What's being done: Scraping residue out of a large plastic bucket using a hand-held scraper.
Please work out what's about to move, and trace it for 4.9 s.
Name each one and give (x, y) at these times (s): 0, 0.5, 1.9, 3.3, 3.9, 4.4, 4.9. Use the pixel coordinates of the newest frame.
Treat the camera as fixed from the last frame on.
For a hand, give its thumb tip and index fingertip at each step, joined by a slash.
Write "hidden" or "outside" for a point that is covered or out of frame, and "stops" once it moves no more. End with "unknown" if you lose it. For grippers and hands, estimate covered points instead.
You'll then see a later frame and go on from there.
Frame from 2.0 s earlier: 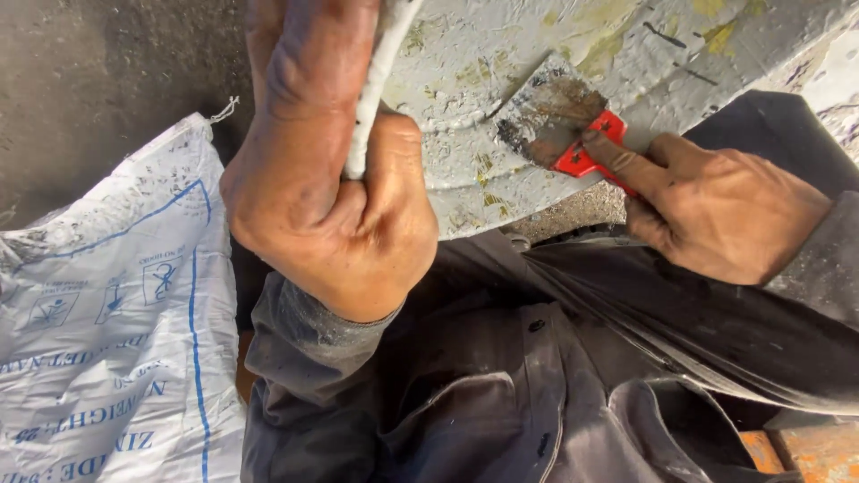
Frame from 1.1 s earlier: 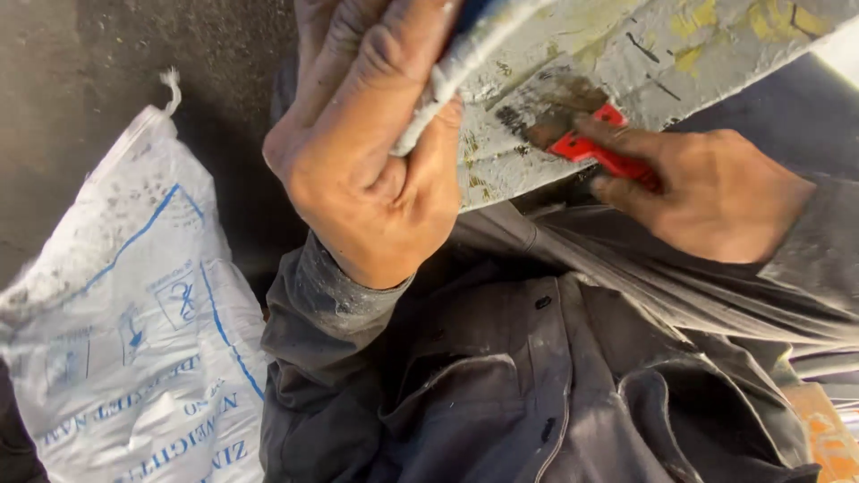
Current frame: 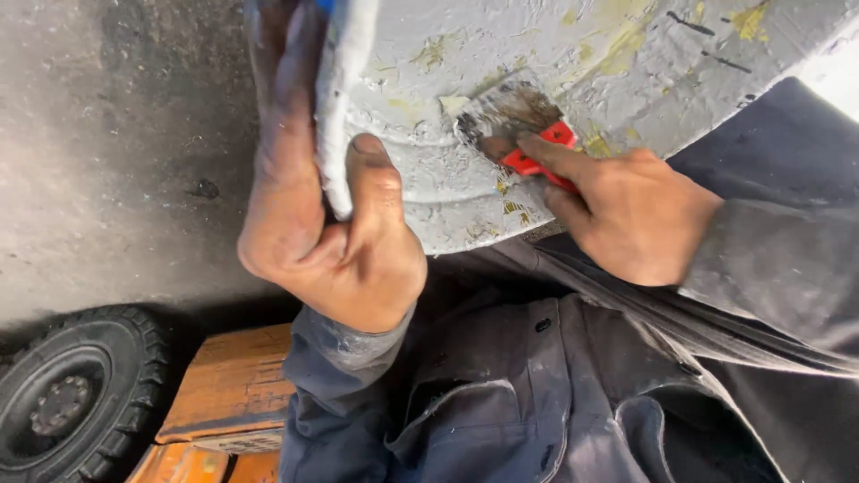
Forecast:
blue plastic bucket coated with grey residue: (530, 81) (489, 93) (492, 108) (548, 95) (565, 111) (597, 126) (549, 170)
red-handled metal scraper: (540, 149) (671, 55) (634, 55) (616, 103) (617, 134) (521, 146) (775, 63)
left hand: (360, 132)/(303, 40) (370, 144)/(327, 66) (380, 176)/(340, 78) (420, 170)/(407, 69) (474, 177)/(469, 93) (476, 153)/(460, 92) (443, 182)/(390, 100)
right hand: (548, 192)/(528, 131) (694, 128)/(669, 46) (650, 112)/(632, 54) (631, 170)/(620, 85) (625, 198)/(607, 121) (516, 192)/(507, 133) (751, 92)/(784, 63)

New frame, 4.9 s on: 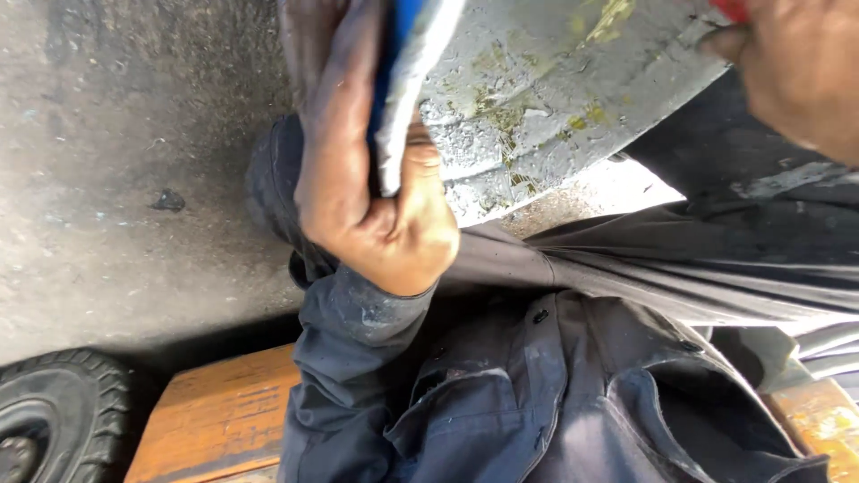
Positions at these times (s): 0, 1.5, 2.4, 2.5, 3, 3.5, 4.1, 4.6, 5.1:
blue plastic bucket coated with grey residue: (530, 74) (491, 73) (494, 68) (492, 66) (510, 62) (496, 61) (482, 61) (472, 68) (445, 82)
red-handled metal scraper: (727, 8) (573, 121) (632, 129) (618, 138) (528, 171) (620, 117) (481, 168) (457, 164) outside
left hand: (426, 104)/(365, 8) (396, 124)/(392, 42) (363, 112)/(297, 27) (364, 117)/(302, 49) (351, 127)/(285, 55) (361, 124)/(286, 60) (328, 151)/(251, 87) (294, 151)/(239, 84) (319, 173)/(265, 127)
right hand: (709, 39)/(735, 7) (590, 152)/(605, 148) (640, 162)/(660, 171) (621, 175)/(656, 189) (528, 217)/(569, 217) (633, 147)/(637, 154) (480, 185)/(498, 214) (469, 186)/(493, 215) (482, 25)/(498, 72)

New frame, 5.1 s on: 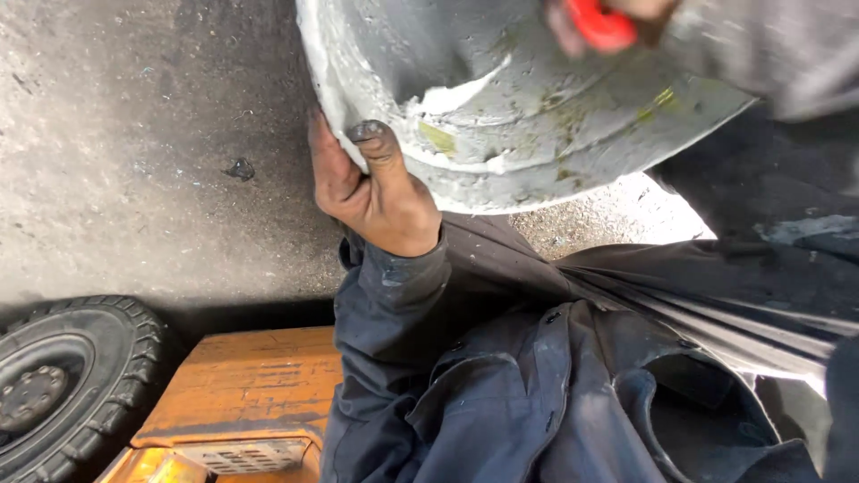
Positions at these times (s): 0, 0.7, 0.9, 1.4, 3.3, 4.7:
blue plastic bucket coated with grey residue: (497, 81) (499, 77) (496, 69) (487, 77) (515, 52) (490, 72)
red-handled metal scraper: (597, 21) (521, 131) (499, 114) (534, 111) hidden (720, 130)
left hand: (373, 136)/(336, 92) (360, 152)/(308, 98) (362, 152)/(309, 96) (337, 150)/(283, 106) (406, 128)/(394, 86) (380, 99)/(362, 66)
right hand: (538, 44)/(545, 90) (574, 167)/(550, 114) (574, 154)/(526, 94) (577, 172)/(573, 124) unknown

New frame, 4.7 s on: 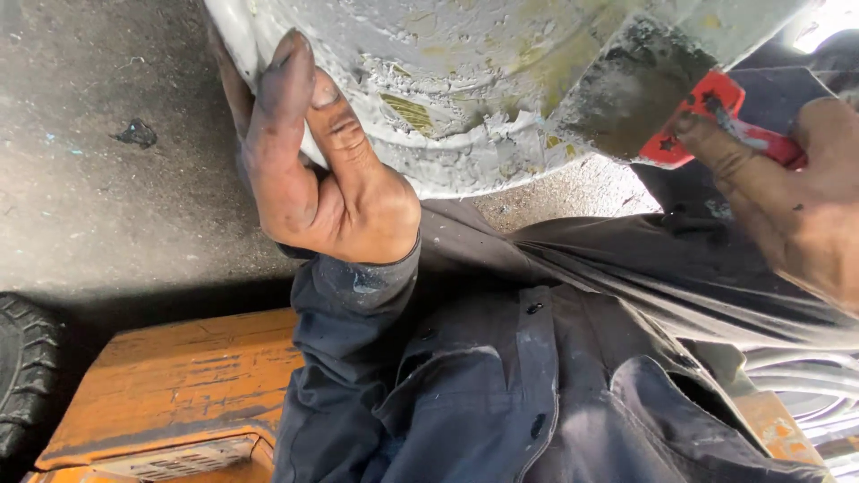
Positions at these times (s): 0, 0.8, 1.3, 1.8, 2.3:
blue plastic bucket coated with grey residue: (463, 67) (493, 102) (464, 118) (362, 108) (282, 42)
red-handled metal scraper: (691, 121) (531, 176) (540, 134) (605, 120) (628, 41)
left hand: (326, 101)/(298, 56) (350, 99)/(315, 49) (306, 97)/(274, 55) (137, 169)/(58, 142) (283, 53)/(281, 31)
right hand: (713, 164)/(692, 149) (570, 254)/(535, 172) (585, 200)/(555, 149) (681, 161)/(663, 111) (731, 107)/(741, 29)

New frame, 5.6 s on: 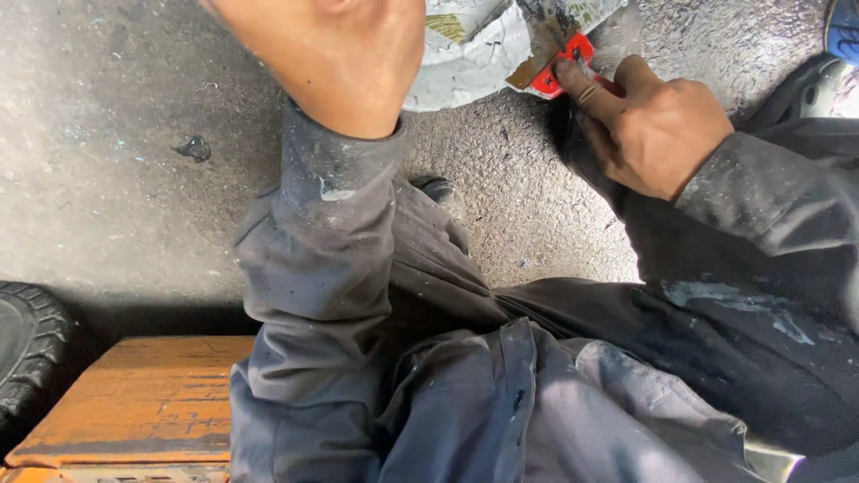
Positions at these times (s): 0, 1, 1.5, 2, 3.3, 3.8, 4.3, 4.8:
blue plastic bucket coated with grey residue: hidden hidden (475, 24) (497, 35) hidden (499, 21) (498, 6) outside
red-handled metal scraper: (561, 67) (559, 43) (534, 104) (578, 118) (511, 95) (490, 95) (546, 98) (542, 119)
right hand: (591, 129)/(568, 68) (590, 109)/(561, 50) (561, 163)/(534, 100) (622, 175)/(585, 121) (551, 151)/(516, 104) (525, 140)/(508, 109) (597, 157)/(571, 119) (595, 175)/(566, 140)

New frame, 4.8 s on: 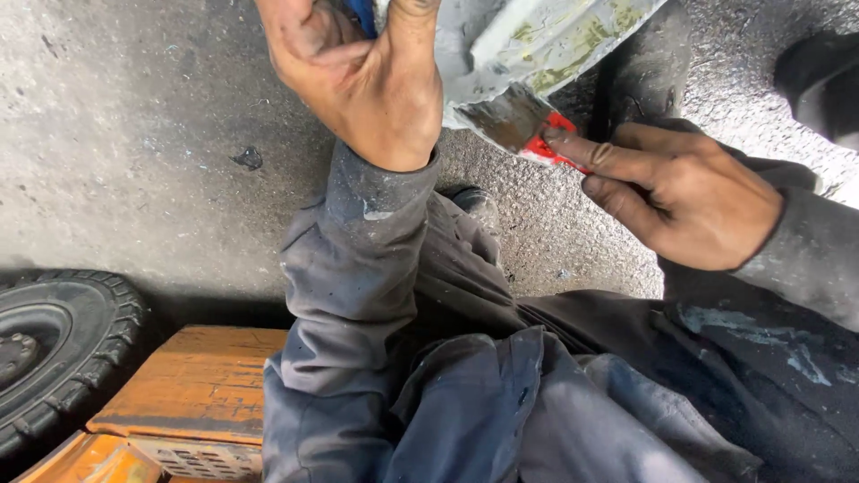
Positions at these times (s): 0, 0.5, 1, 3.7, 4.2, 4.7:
blue plastic bucket coated with grey residue: (497, 38) (490, 41) (445, 44) outside outside (487, 3)
red-handled metal scraper: (548, 138) (554, 66) (656, 50) hidden hidden outside
right hand: (599, 196)/(571, 159) (600, 131)/(560, 81) (671, 116)/(703, 37) (507, 21)/outside unknown

